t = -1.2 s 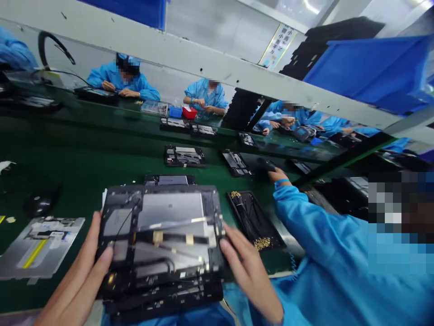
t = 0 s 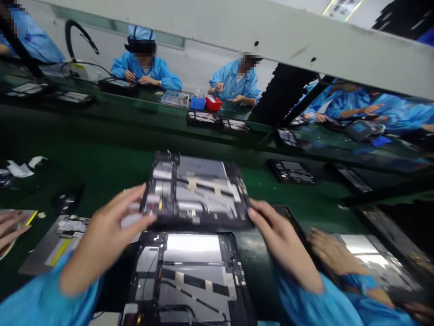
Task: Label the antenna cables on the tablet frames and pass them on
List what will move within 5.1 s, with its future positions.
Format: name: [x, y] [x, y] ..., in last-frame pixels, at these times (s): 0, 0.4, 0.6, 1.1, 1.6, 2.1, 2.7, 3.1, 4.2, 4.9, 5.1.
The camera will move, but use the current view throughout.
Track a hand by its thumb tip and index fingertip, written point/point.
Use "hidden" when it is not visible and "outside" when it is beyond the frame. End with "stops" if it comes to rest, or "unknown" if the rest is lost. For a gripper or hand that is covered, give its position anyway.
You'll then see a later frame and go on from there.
black tablet frame: [197, 190] [187, 203] stops
left hand: [151, 215]/[146, 186] [109, 280]/[118, 257] [131, 219]/[133, 209] [144, 219]/[141, 206] [145, 215]/[142, 202] outside outside outside outside outside/[158, 322] outside/[159, 321]

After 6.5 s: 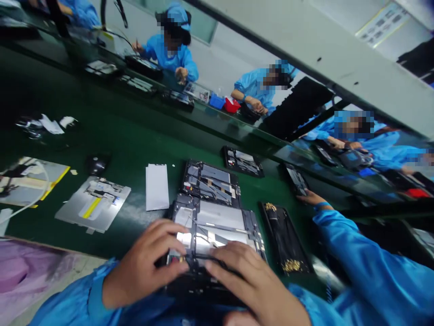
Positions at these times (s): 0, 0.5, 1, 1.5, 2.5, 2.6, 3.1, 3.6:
left hand: [182, 250]/[181, 244] [162, 189]/[161, 178] [163, 188]/[161, 177] [154, 187]/[152, 176] [245, 284]/[253, 281] [246, 284]/[252, 280] [254, 279]/[253, 279] [255, 287]/[253, 278]
right hand: [220, 308]/[205, 260] [160, 166]/[160, 168] [156, 156]/[158, 155] [281, 271]/[282, 279] [266, 286]/[252, 274] [267, 286]/[257, 277] [266, 280]/[263, 278] [263, 291]/[260, 278]

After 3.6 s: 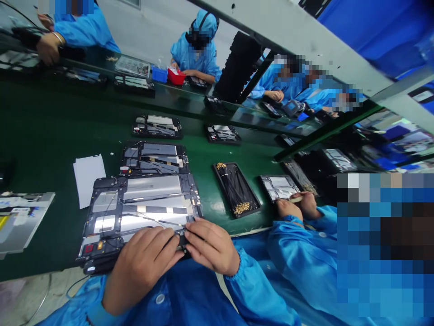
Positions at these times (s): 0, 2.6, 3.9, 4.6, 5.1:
left hand: [178, 247]/[178, 239] [55, 220]/[69, 209] [102, 176]/[97, 165] [119, 268]/[124, 261] [122, 265]/[125, 261]
right hand: [189, 246]/[183, 236] [184, 189]/[184, 185] [150, 207]/[147, 214] [148, 258]/[132, 258] [146, 262]/[127, 263]

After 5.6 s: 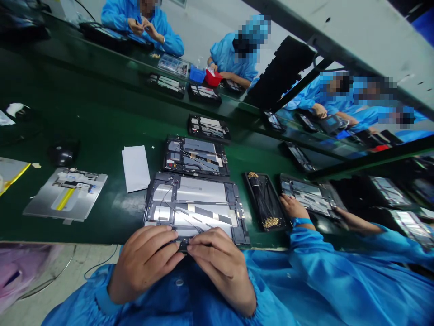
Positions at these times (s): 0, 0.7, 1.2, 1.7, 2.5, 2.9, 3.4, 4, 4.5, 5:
white sheet of black labels: [136, 168] [136, 168] [136, 168] [136, 168] [130, 169] [122, 157] [133, 156] [123, 158] [122, 155] [128, 151]
left hand: [177, 251]/[178, 247] [178, 249]/[182, 246] [172, 249]/[184, 246] [171, 249]/[184, 246] [140, 174]/[136, 166] [121, 170]/[127, 171] [116, 168]/[113, 161] [138, 171]/[137, 165] [131, 173]/[135, 164] [129, 161]/[129, 150]
right hand: [194, 253]/[187, 252] [195, 251]/[187, 250] [197, 247]/[192, 245] [197, 251]/[189, 245] [156, 174]/[152, 172] [128, 160]/[128, 162] [133, 152]/[130, 150] [143, 162]/[141, 164] [137, 172]/[136, 171] [240, 217]/[241, 222]

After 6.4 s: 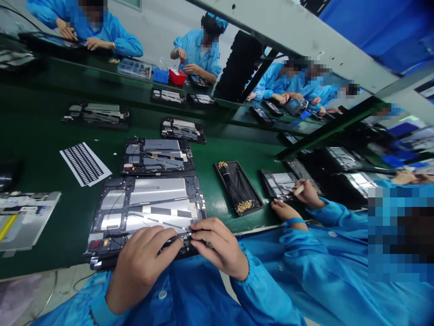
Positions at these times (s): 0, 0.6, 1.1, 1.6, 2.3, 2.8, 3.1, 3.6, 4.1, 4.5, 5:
black tablet frame: [158, 157] [158, 157] [158, 157] [158, 157] [158, 157] [158, 157] [158, 157] [149, 155] [153, 121] [122, 110] [122, 110]
black tablet frame: [97, 114] [97, 114] [97, 114] [78, 107] [50, 97] [106, 202] [109, 174] hidden hidden hidden hidden
black tablet frame: [183, 129] [183, 129] [183, 129] [150, 125] [169, 97] [187, 198] [161, 216] [149, 211] stops
white sheet of black labels: [85, 164] [85, 164] [85, 164] [85, 164] [85, 164] [85, 164] [85, 164] [85, 164] [85, 164] [82, 170] [107, 163]
left hand: [173, 247]/[181, 243] [175, 254]/[183, 247] [6, 95]/[11, 100] unknown
right hand: [195, 244]/[191, 238] [187, 251]/[188, 257] [188, 128]/[189, 127] [170, 132]/[173, 132] [196, 113]/[194, 111] [241, 207]/[231, 186] [209, 218]/[209, 191] [184, 146]/[180, 153] [173, 121]/[174, 121] [154, 138]/[154, 136] [124, 172]/[125, 174]

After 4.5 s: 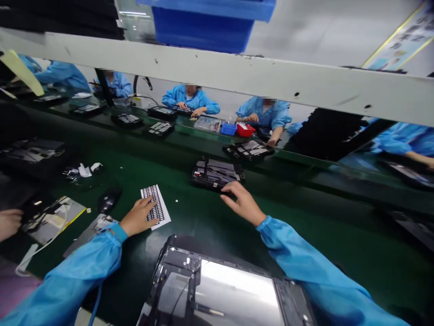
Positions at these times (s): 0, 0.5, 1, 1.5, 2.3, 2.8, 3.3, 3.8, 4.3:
black tablet frame: [227, 294] [227, 294] [227, 294] [227, 294] [227, 294] [227, 294] [227, 294] [222, 321] [224, 200]
white sheet of black labels: [155, 206] [174, 204] [176, 203] [171, 207] stops
left hand: [160, 211]/[159, 199] [179, 218]/[179, 204] [180, 215]/[180, 201] outside outside outside outside [152, 323]/[162, 281] [201, 195]/[202, 186]
right hand: [223, 195]/[223, 191] [184, 217]/[185, 219] [202, 196]/[205, 201] outside outside outside outside outside/[303, 306] [260, 212]/[252, 209]

